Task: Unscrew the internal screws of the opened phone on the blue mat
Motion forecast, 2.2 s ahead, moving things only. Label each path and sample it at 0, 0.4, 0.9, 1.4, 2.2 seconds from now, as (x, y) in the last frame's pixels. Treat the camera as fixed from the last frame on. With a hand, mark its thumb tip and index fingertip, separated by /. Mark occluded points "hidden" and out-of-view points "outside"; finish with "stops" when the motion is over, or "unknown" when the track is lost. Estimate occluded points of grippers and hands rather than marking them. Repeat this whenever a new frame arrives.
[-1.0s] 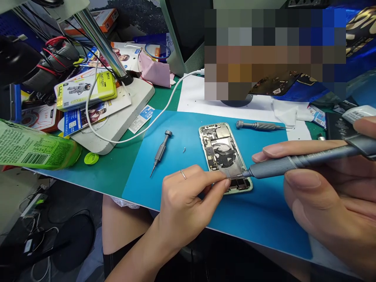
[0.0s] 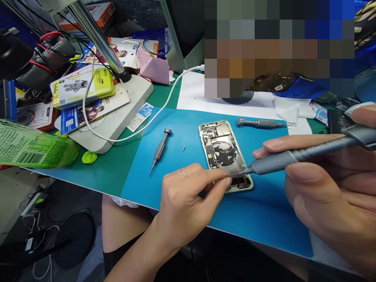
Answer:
gray precision screwdriver with white rings: (305, 154) (303, 155) (302, 155) (300, 155) (298, 156)
right hand: (278, 167)/(352, 103) (276, 165)/(351, 99) (275, 166)/(350, 102) (282, 168)/(344, 117) (288, 162)/(327, 110)

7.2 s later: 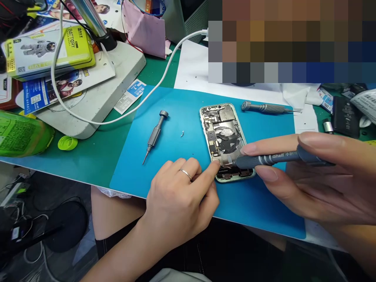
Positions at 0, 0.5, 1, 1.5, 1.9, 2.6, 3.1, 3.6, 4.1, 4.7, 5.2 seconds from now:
gray precision screwdriver with white rings: (277, 158) (270, 153) (262, 147) (256, 146) (252, 146) (247, 147) (245, 148) (245, 147) (244, 148) (238, 154) (239, 149)
left hand: (211, 177)/(219, 162) (210, 176)/(218, 162) (209, 177)/(217, 162) (209, 178)/(217, 161) (209, 178)/(217, 162) (214, 183)/(219, 162) (214, 183)/(219, 162) (198, 176)/(209, 162) (202, 178)/(208, 178) (202, 179)/(208, 180) (205, 179)/(214, 178)

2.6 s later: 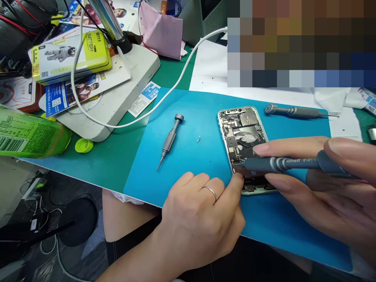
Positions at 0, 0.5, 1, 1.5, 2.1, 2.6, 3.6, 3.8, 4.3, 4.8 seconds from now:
gray precision screwdriver with white rings: (294, 164) (290, 165) (289, 163) (291, 165) (286, 174) (286, 167) (368, 124) (332, 121) (356, 123) outside
left hand: (238, 197)/(243, 173) (238, 197)/(243, 173) (220, 189)/(232, 174) (224, 191)/(231, 192) (224, 192)/(230, 194) (229, 193)/(238, 191) (228, 193)/(237, 191) (229, 193)/(235, 196) (253, 195)/(237, 187) (229, 190)/(230, 194)

